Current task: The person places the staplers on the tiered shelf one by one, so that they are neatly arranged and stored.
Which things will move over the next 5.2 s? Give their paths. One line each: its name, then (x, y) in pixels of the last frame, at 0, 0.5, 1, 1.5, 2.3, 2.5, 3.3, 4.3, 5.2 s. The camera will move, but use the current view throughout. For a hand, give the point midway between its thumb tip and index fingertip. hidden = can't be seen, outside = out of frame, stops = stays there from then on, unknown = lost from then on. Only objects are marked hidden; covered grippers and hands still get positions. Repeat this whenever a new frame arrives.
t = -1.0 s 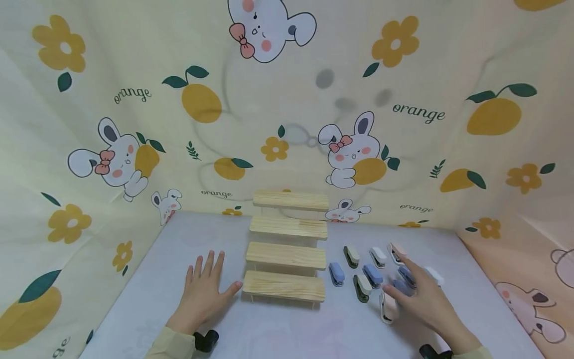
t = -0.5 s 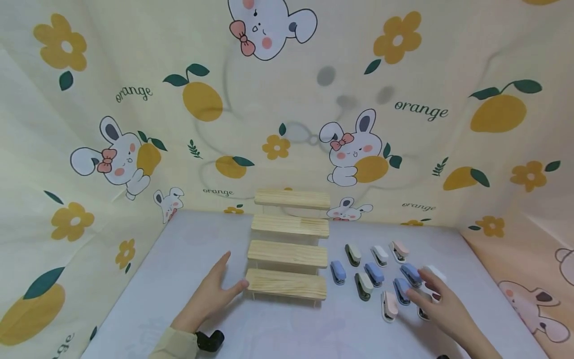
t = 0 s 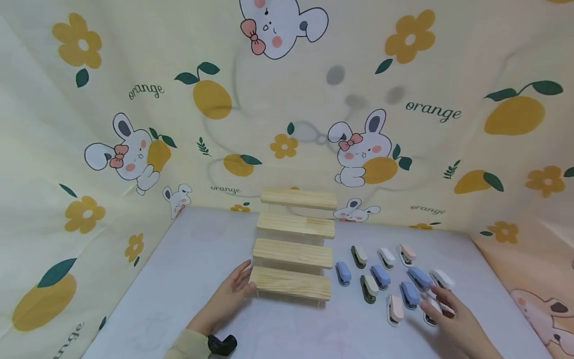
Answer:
white mini stapler: (431, 311) (432, 310) (432, 310) (433, 310) (435, 307) (432, 299) (373, 241) (314, 203) (276, 189)
right hand: (429, 291) (430, 297) (432, 304) (434, 304) (436, 302) (433, 294) (374, 240) (318, 202) (279, 188)

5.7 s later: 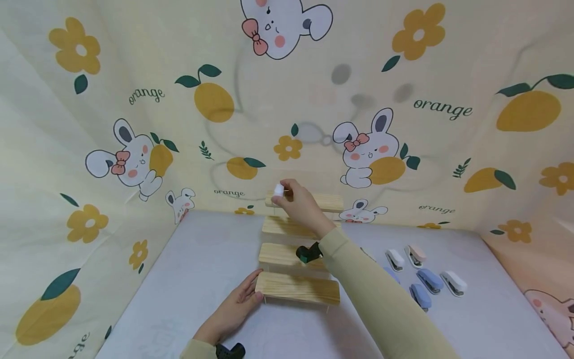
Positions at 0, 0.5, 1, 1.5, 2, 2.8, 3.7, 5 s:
pink mini stapler: (407, 316) (407, 316) (407, 316) (407, 316) (407, 316) (407, 313) (406, 308) (368, 241)
right hand: (282, 191) (294, 195) (341, 218) (370, 251) (399, 284) (408, 310) (404, 305) (371, 239)

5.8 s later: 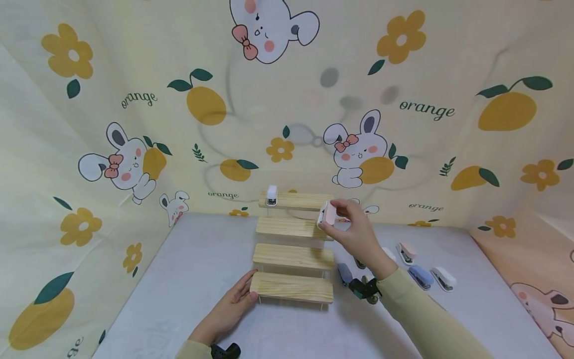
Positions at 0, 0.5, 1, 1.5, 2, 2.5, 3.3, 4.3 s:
pink mini stapler: (327, 215) (308, 197) (300, 193) stops
right hand: (330, 214) (310, 196) (301, 193) (298, 193) (306, 195) (338, 214) (347, 261) (345, 270)

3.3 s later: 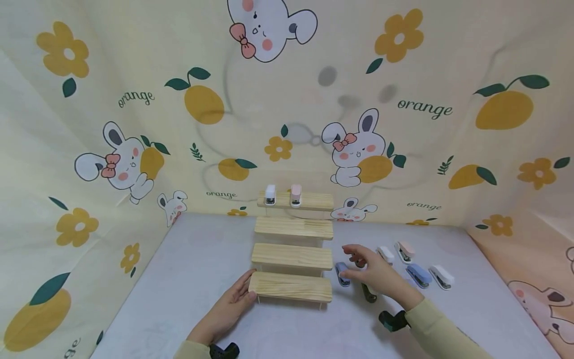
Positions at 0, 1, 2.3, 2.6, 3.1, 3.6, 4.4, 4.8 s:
blue mini stapler: (343, 272) (344, 271) (356, 247) (355, 238) (353, 226) (343, 214) (328, 196) (326, 193)
right hand: (345, 260) (344, 269) (355, 245) (356, 235) (354, 223) (345, 214) (329, 193) (327, 191)

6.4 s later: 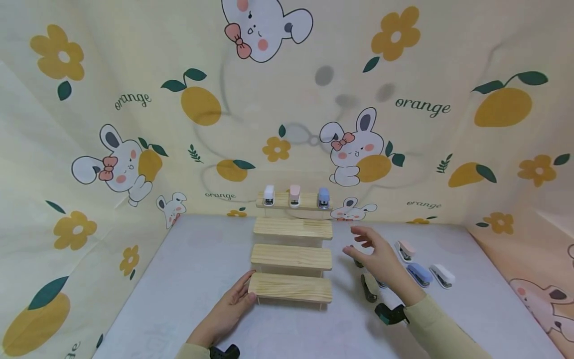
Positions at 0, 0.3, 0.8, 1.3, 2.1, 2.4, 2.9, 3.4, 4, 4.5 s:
pale green mini stapler: (369, 287) (369, 287) (369, 287) (370, 286) (371, 285) (370, 285) (367, 282) (368, 265) (346, 245) (319, 235)
right hand: (351, 238) (360, 257) (368, 271) (369, 278) (371, 281) (370, 282) (367, 279) (367, 263) (348, 245) (322, 236)

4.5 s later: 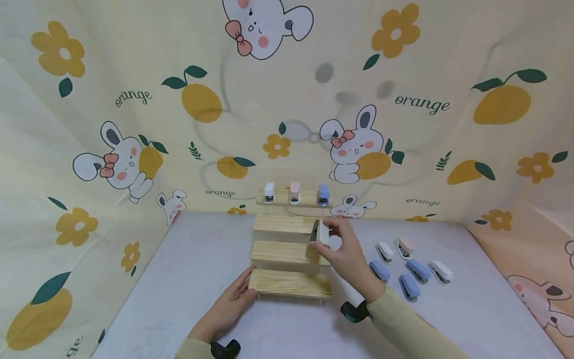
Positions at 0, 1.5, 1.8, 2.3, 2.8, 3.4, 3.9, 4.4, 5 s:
pale green mini stapler: (319, 232) (271, 219) stops
right hand: (322, 233) (269, 219) (270, 221) (272, 221) (276, 220) (300, 233) (350, 251) (400, 270) (407, 279)

